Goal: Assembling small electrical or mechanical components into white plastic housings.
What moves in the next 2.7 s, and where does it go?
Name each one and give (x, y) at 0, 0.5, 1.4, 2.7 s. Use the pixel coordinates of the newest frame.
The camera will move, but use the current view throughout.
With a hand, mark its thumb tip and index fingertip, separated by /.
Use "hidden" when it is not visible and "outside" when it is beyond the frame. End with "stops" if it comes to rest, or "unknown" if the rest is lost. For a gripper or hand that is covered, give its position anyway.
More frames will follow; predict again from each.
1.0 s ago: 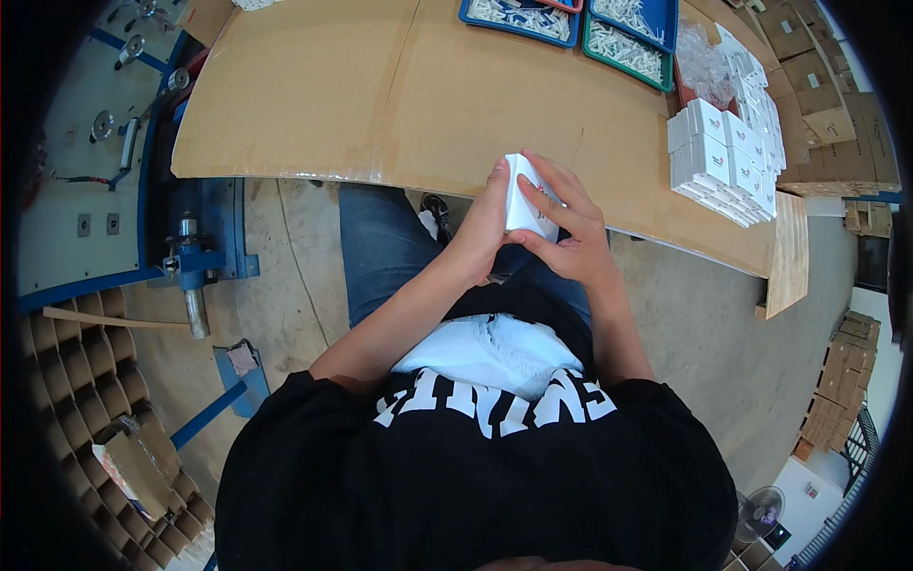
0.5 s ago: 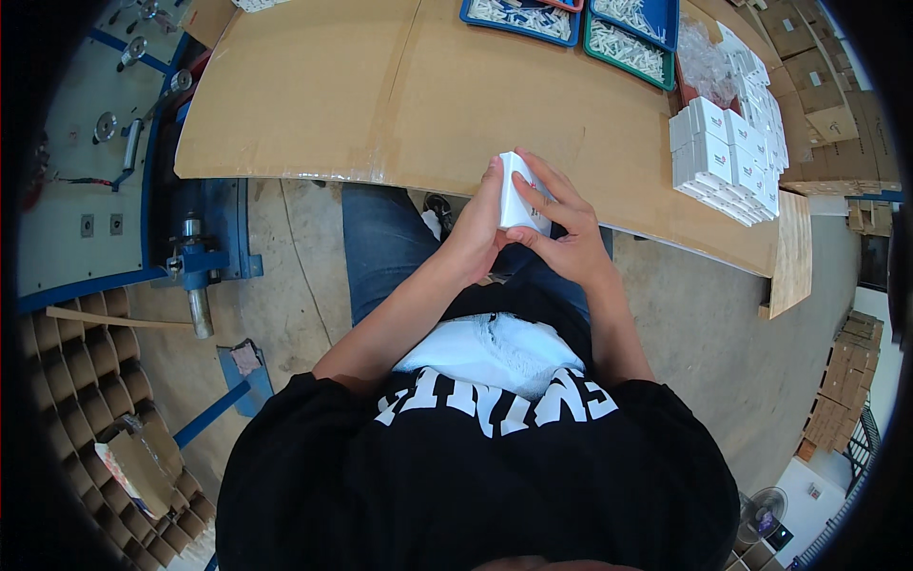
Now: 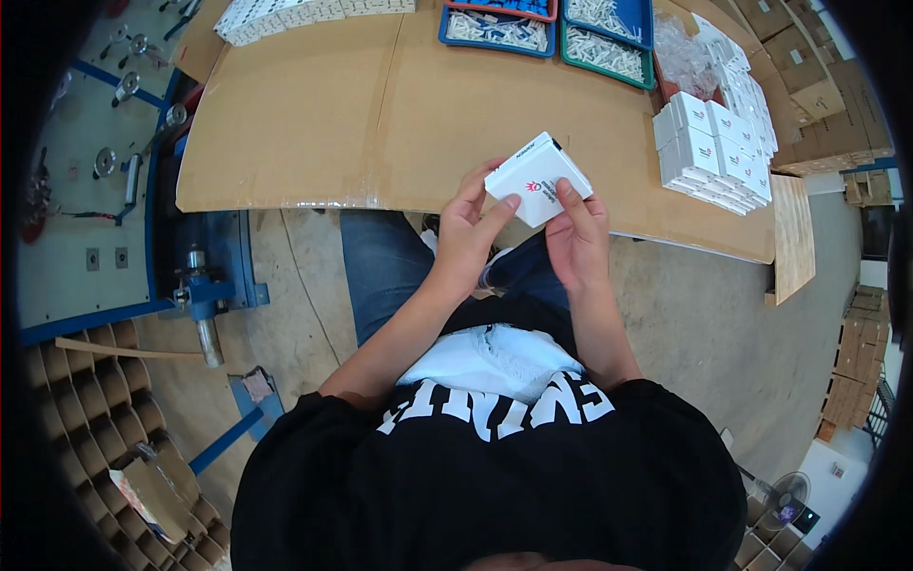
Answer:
small white printed box: (539, 180) (530, 215) (533, 213) outside
left hand: (511, 195)/(506, 164) (528, 229)/(537, 191) (460, 197)/(457, 215) (313, 127)/(287, 123)
right hand: (562, 186)/(557, 166) (529, 237)/(533, 198) (529, 225)/(532, 196) outside

